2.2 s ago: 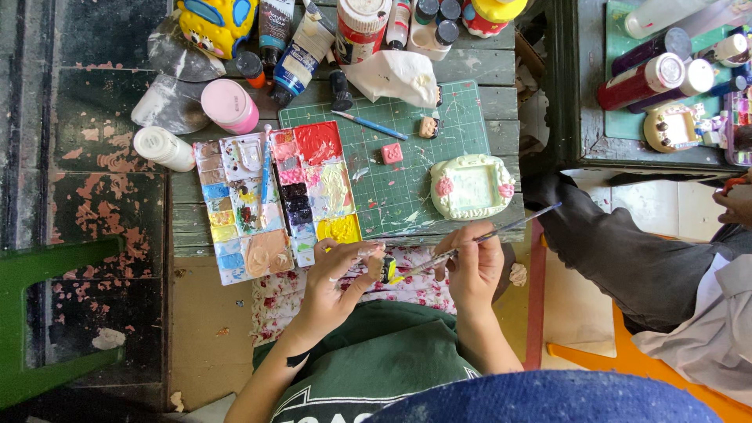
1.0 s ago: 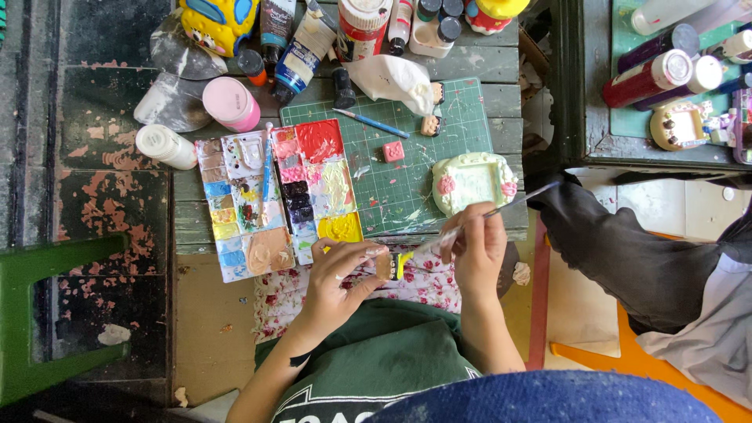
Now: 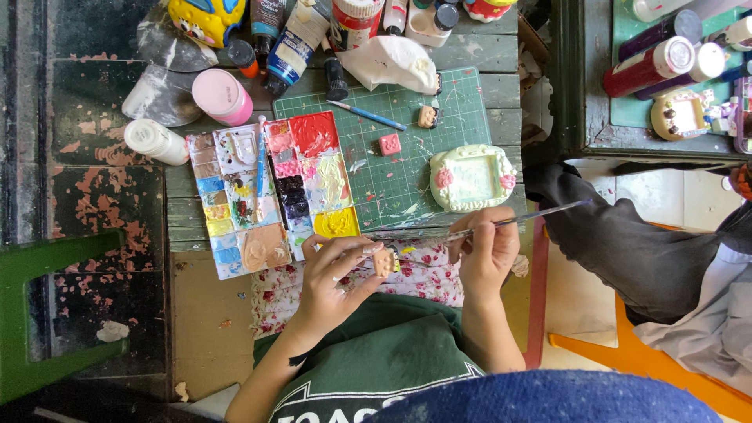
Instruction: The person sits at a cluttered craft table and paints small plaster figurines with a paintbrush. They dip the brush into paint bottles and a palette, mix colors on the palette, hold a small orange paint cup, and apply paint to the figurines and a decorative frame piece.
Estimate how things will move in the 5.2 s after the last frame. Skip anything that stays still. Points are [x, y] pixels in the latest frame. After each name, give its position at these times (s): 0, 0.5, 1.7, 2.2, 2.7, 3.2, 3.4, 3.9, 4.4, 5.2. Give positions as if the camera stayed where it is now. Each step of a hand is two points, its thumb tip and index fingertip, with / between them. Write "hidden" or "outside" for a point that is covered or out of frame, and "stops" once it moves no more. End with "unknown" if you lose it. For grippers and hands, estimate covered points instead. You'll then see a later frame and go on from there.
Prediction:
long thin paintbrush with yellow tip: [493, 226] [502, 237] [492, 242] [487, 248] [484, 246] [475, 239] [471, 241] [477, 228] [510, 221] [515, 228]
small square figurine with black and yellow hair: [387, 262] [386, 264] [382, 262] [379, 258] [378, 258] [379, 263] [383, 267] [383, 266] [379, 240] [380, 229]
left hand: [382, 278]/[378, 249] [383, 280]/[380, 248] [379, 278]/[372, 250] [376, 272]/[366, 245] [375, 273]/[366, 244] [372, 279]/[372, 245] [373, 281]/[374, 248] [373, 278]/[374, 246] [375, 257]/[364, 231] [377, 244]/[367, 217]
right hand: [486, 224]/[477, 229] [495, 236]/[486, 233] [489, 242]/[478, 237] [486, 250]/[473, 243] [483, 245]/[471, 241] [477, 239]/[465, 237] [477, 236]/[464, 236] [485, 226]/[469, 227] [507, 220]/[508, 216] [509, 223]/[513, 222]

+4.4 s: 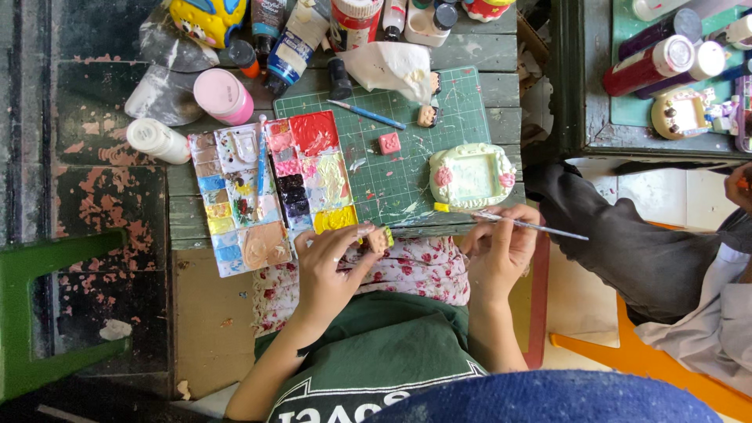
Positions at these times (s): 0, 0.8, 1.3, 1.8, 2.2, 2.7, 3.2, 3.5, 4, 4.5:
long thin paintbrush with yellow tip: [511, 221] [516, 228] [516, 219] [530, 212] [540, 225] [477, 241] [456, 231] [465, 217] [483, 246] [521, 213]
small square figurine with black and yellow hair: [380, 240] [380, 228] [390, 191] stops
small orange paint cup: [249, 67] [249, 67] [249, 67] [249, 67] [326, 144] [425, 243] [413, 232] [419, 221] [423, 219] [464, 210]
small black paint cup lid: [242, 53] [242, 53] [242, 53] [242, 53] [314, 140] [403, 248] [397, 233] [400, 220] [402, 218] [374, 177]
left hand: [376, 256]/[365, 231] [378, 244]/[368, 217] [390, 205]/[384, 182] [258, 54]/[245, 25] [257, 33]/[259, 19] [420, 265]/[418, 233] [407, 221]/[403, 231] [410, 235]/[406, 215] [408, 192]/[407, 221] [386, 189]/[376, 160]
right hand: [507, 220]/[509, 216] [510, 223]/[514, 222] [513, 215]/[515, 211] [539, 215]/[530, 204] [549, 228]/[538, 217] [459, 244]/[467, 233] [433, 225]/[448, 230] [441, 204]/[442, 212] [437, 244]/[461, 254] [507, 195]/[509, 207]

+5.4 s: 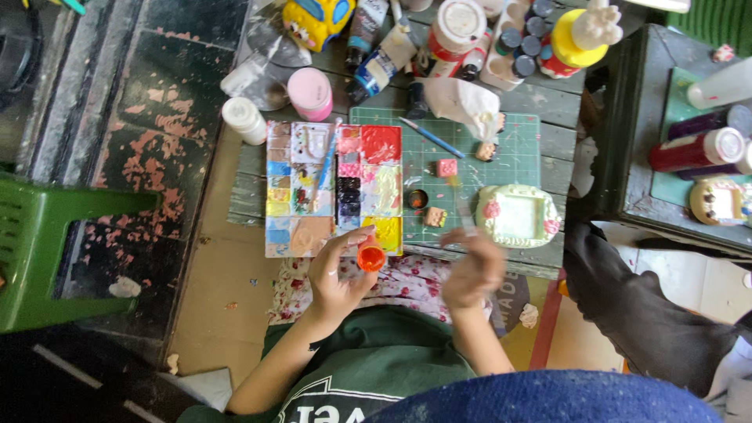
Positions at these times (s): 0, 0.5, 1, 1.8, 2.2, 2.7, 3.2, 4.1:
long thin paintbrush with yellow tip: [474, 244] [508, 313] [456, 312] [464, 278] [468, 264] [471, 256] [465, 253] [443, 269]
small orange paint cup: [370, 257] [367, 250] [369, 259] [363, 259] [365, 261] [364, 262] [336, 250] [334, 250]
left hand: [375, 262]/[359, 238] [368, 261]/[353, 235] [366, 270]/[364, 242] [359, 266]/[357, 241] [363, 269]/[357, 243] [364, 271]/[356, 245] [338, 256]/[329, 235] [336, 260]/[326, 236]
right hand: [490, 279]/[468, 241] [484, 298]/[477, 292] [429, 289]/[423, 293] [444, 274]/[447, 267] [457, 264]/[458, 257] [459, 258]/[456, 252] [467, 252]/[459, 248] [437, 260]/[430, 256]

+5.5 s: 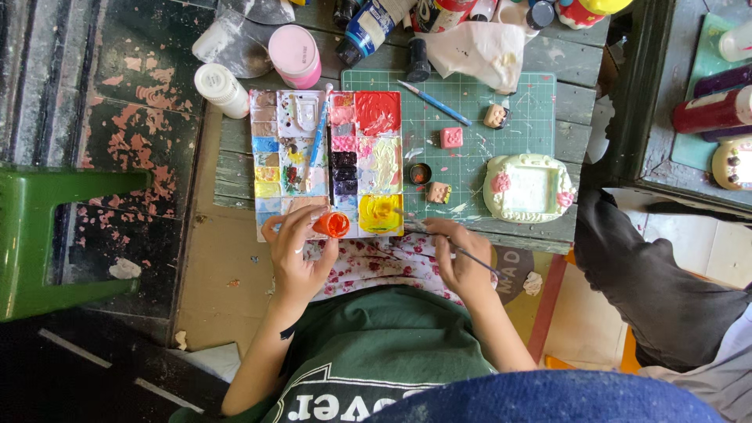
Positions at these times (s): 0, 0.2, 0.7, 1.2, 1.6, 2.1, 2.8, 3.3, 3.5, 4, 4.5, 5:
long thin paintbrush with yellow tip: [447, 243] [444, 244] [439, 242] [430, 245] [445, 247] [443, 244] [451, 232] [437, 243] [433, 244] [430, 251] [441, 243] [448, 240]
small orange paint cup: [331, 224] [332, 224] [348, 230] stops
left hand: [334, 236]/[322, 212] [334, 235]/[322, 211] [349, 240]/[339, 217] stops
right hand: [440, 234]/[434, 229] [436, 235]/[431, 230] [432, 232]/[426, 227] [420, 239]/[417, 232] [436, 235]/[431, 232] [433, 233]/[430, 228] [442, 224]/[433, 221] [432, 238]/[425, 231] [427, 238]/[424, 231] [422, 244]/[418, 235] [435, 235]/[429, 227] [438, 229]/[433, 222]

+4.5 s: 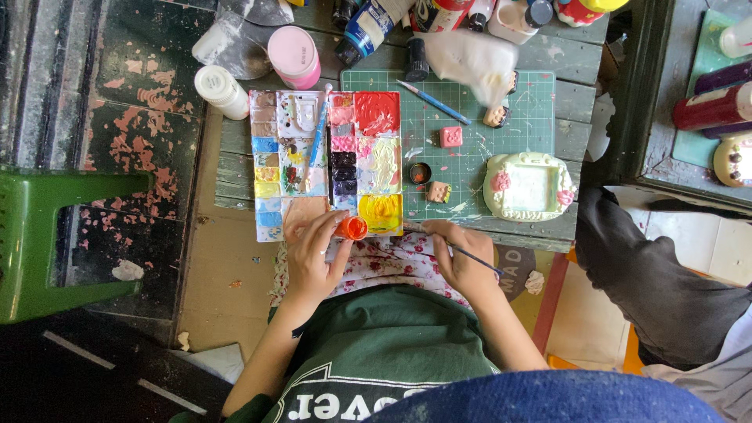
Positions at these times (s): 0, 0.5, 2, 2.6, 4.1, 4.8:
right hand: [435, 234]/[429, 226] [439, 228]/[433, 221] [423, 237]/[423, 230] [425, 246]/[423, 240] [445, 236]/[446, 231] [438, 246]/[436, 240]

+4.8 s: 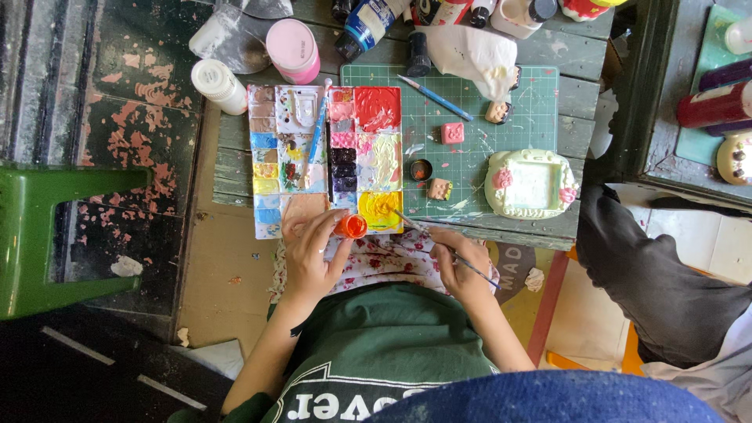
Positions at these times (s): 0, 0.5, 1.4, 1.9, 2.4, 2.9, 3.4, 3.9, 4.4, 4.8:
long thin paintbrush with yellow tip: [442, 246] [442, 243] [439, 245] [427, 248] [420, 251] [430, 255] [435, 255] [440, 252] [455, 227] [443, 243]
right hand: [439, 243]/[437, 236] [440, 241]/[438, 238] [435, 243]/[434, 237] [422, 244]/[420, 238] [416, 248]/[411, 240] [425, 250]/[420, 243] [430, 248]/[429, 242] [436, 248]/[432, 243] [457, 223]/[448, 222] [437, 236]/[436, 231]

